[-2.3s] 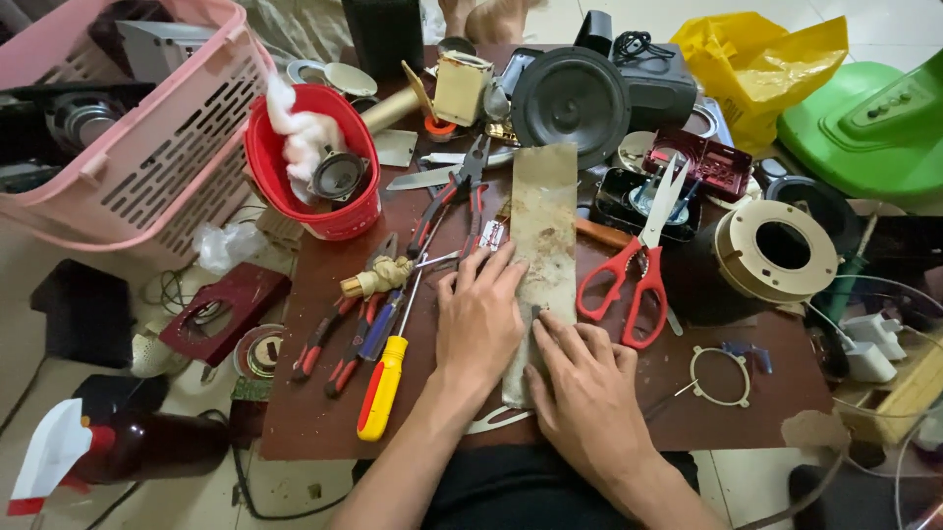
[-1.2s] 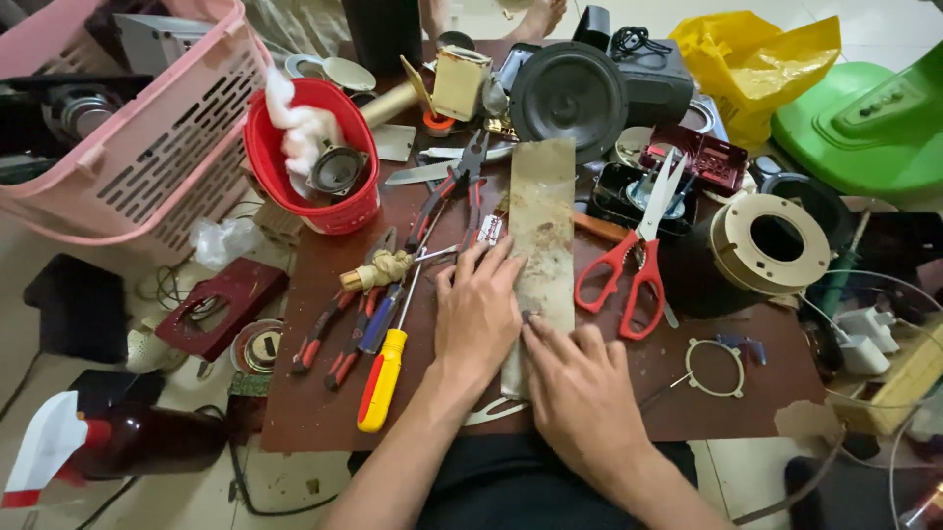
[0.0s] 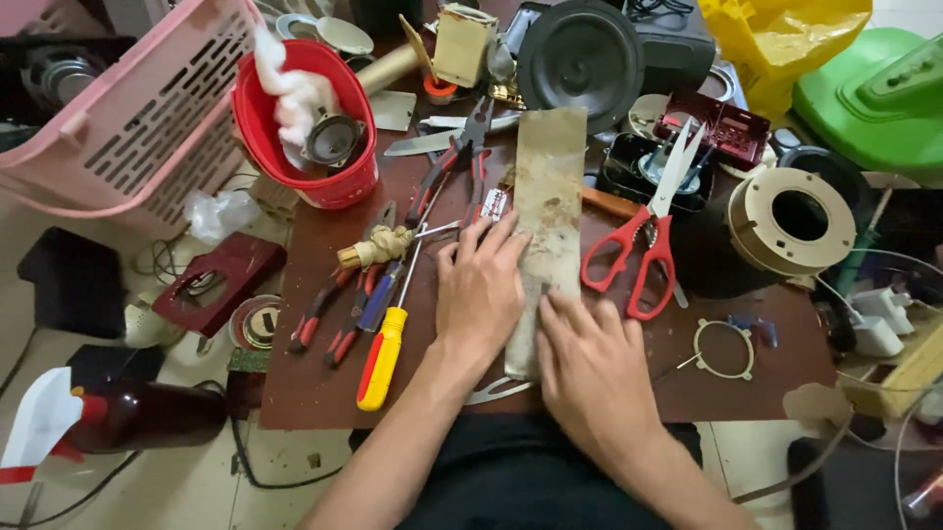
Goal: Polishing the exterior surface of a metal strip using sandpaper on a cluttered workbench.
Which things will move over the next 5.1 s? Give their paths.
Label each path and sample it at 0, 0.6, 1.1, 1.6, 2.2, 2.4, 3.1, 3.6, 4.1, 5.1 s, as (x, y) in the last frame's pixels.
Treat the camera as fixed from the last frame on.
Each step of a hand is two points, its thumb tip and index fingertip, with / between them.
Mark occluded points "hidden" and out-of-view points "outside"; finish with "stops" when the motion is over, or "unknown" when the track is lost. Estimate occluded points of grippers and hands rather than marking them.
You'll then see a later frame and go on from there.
left hand: (508, 268)/(527, 235) (508, 266)/(530, 232) (508, 264)/(529, 231) (509, 265)/(531, 230) (532, 302)/(536, 270) (540, 292)/(536, 275) (547, 341)/(528, 276) (542, 343)/(519, 279) stops
right hand: (538, 337)/(539, 298) (552, 347)/(552, 300) (543, 331)/(549, 286) (532, 327)/(536, 288) (541, 312)/(531, 287) (548, 305)/(542, 287) (556, 290)/(545, 282) stops

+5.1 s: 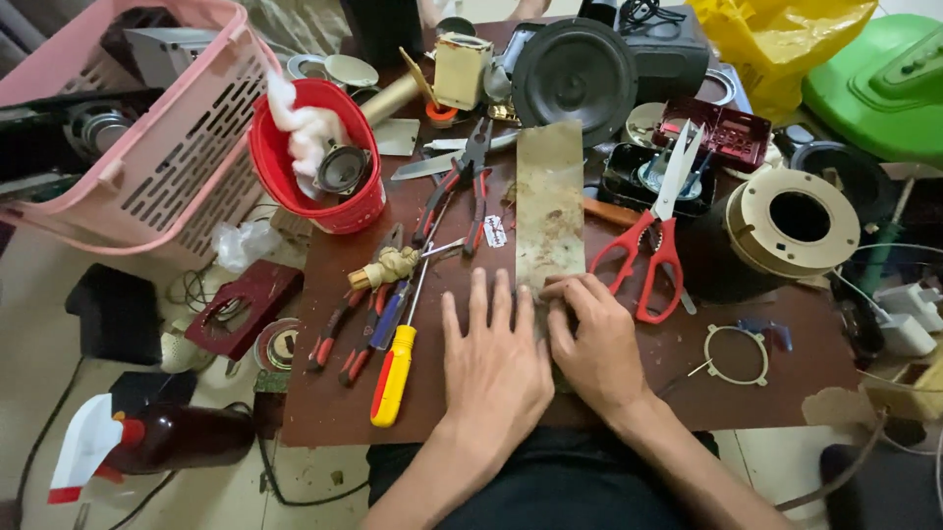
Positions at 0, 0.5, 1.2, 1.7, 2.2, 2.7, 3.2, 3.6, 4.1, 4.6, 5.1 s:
left hand: (542, 349)/(525, 291) (538, 339)/(531, 282) (544, 317)/(534, 261) (542, 306)/(530, 253) (540, 309)/(527, 255) (541, 317)/(524, 262) (545, 308)/(527, 256) (537, 325)/(528, 270) (543, 324)/(525, 272) (541, 335)/(519, 281) (548, 346)/(520, 293)

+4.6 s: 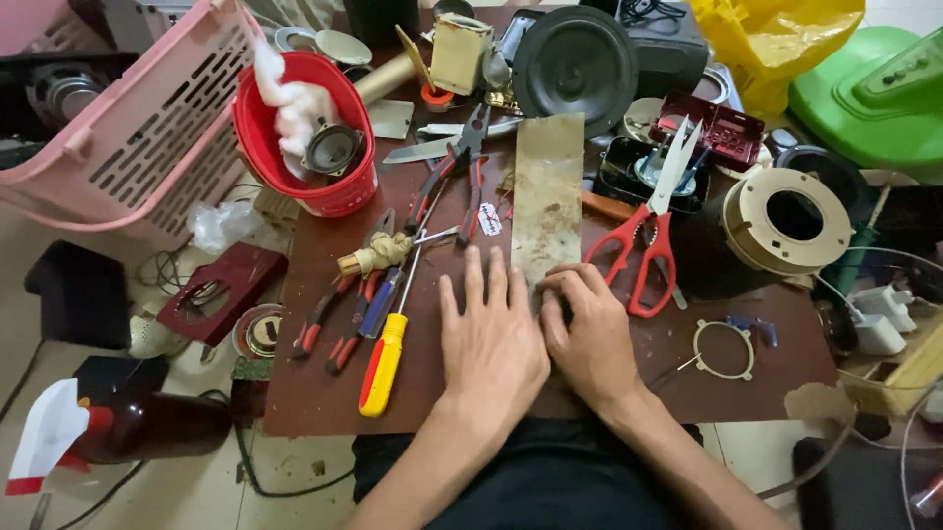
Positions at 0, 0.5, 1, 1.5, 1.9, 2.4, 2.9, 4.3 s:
left hand: (535, 325)/(514, 269) (542, 336)/(514, 282) (541, 305)/(516, 256) (544, 299)/(517, 254) (540, 295)/(518, 254) (537, 313)/(514, 268) (534, 311)/(510, 265) (524, 284)/(516, 242)

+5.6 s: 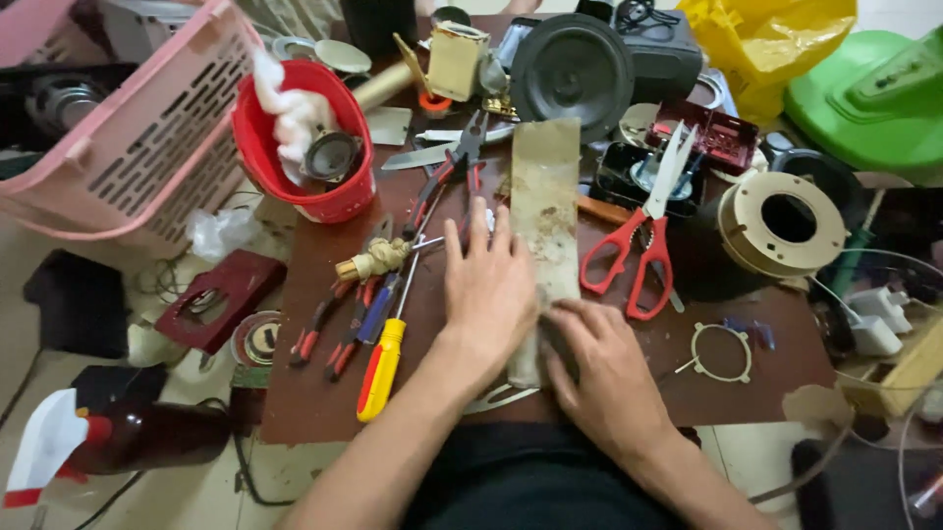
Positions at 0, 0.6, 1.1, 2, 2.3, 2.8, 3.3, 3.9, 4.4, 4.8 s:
long beige sandpaper strip: (547, 250) (535, 235) (532, 232) (529, 226) (534, 224) (548, 160) (538, 161) stops
small dark metal piece: (542, 299) (539, 283) (524, 289) (498, 300) (499, 294) (503, 270) (498, 292) hidden hidden hidden
left hand: (527, 288)/(521, 235) (500, 276)/(517, 258) (513, 345)/(510, 295) (505, 349)/(508, 299) (503, 353)/(509, 294) (530, 321)/(512, 269) (523, 339)/(508, 292) (518, 302)/(506, 266) (518, 284)/(508, 251) (518, 284)/(507, 249)
right hand: (546, 351)/(545, 308) (524, 344)/(527, 298) (533, 339)/(530, 287) (526, 290)/(566, 232) (557, 244)/(554, 228) (563, 193)/(573, 168) (530, 294)/(527, 255) stops

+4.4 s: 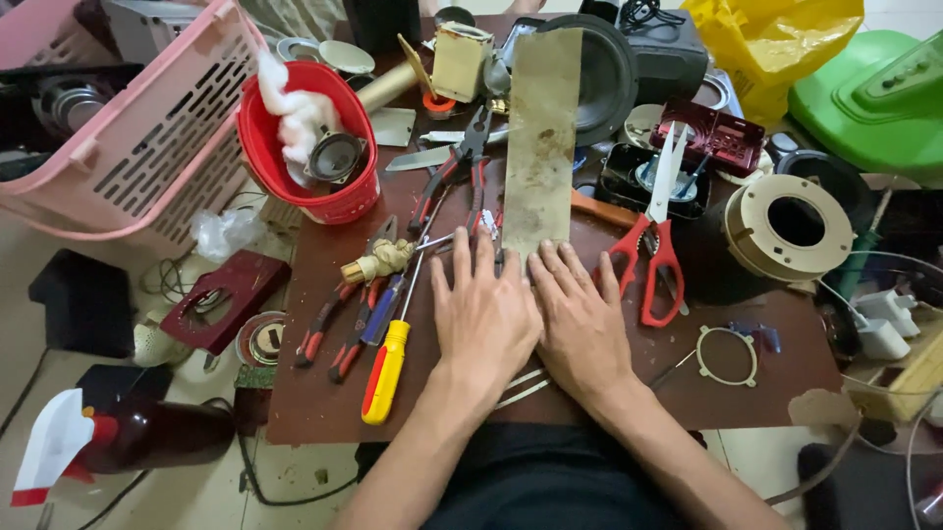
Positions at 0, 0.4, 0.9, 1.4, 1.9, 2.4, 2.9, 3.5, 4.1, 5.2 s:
small dark metal piece: hidden hidden (507, 245) (486, 249) (486, 249) (486, 249) (486, 249) (486, 249) hidden hidden
double-edged razor blade: (488, 224) (487, 219) hidden hidden hidden (409, 424) (425, 352) (477, 288) hidden (458, 260)
left hand: (523, 286)/(513, 253) (523, 286)/(512, 251) (523, 281)/(509, 244) (459, 337)/(461, 326) (491, 299)/(478, 293) (410, 299)/(425, 290) (428, 333)/(409, 315) (482, 301)/(476, 277) (481, 267)/(493, 243) (445, 260)/(433, 221)
right hand: (529, 302)/(530, 259) (534, 299)/(530, 259) (534, 301)/(530, 259) (533, 295)/(529, 256) (534, 296)/(530, 256) (526, 292)/(528, 257) (526, 291)/(532, 256) (529, 297)/(535, 256) (555, 303)/(541, 254) (559, 301)/(541, 257)

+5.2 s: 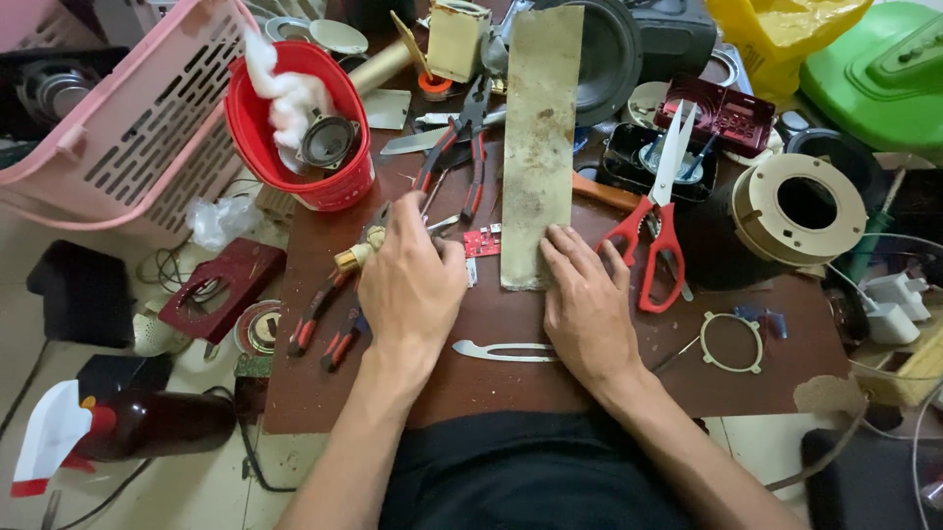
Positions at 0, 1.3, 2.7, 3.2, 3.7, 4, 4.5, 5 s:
long beige sandpaper strip: (539, 147) (539, 145) (526, 161) stops
small dark metal piece: hidden (498, 258) (504, 248) (546, 273) (543, 280) (540, 282) (535, 278) (552, 273)
small red circuit board: (480, 241) (477, 220) stops
left hand: (441, 245)/(428, 205) (501, 270)/(501, 266) (511, 258)/(502, 251) (546, 311)/(552, 284) (550, 324)/(548, 286) (549, 327)/(544, 292) (551, 315)/(540, 289) (564, 308)/(559, 284)
right hand: (559, 286)/(540, 242) (554, 286)/(540, 242) (560, 283)/(549, 245) (574, 274)/(553, 247) (570, 276)/(551, 249) (567, 278)/(550, 249) (576, 273)/(554, 248) (582, 271)/(560, 253)

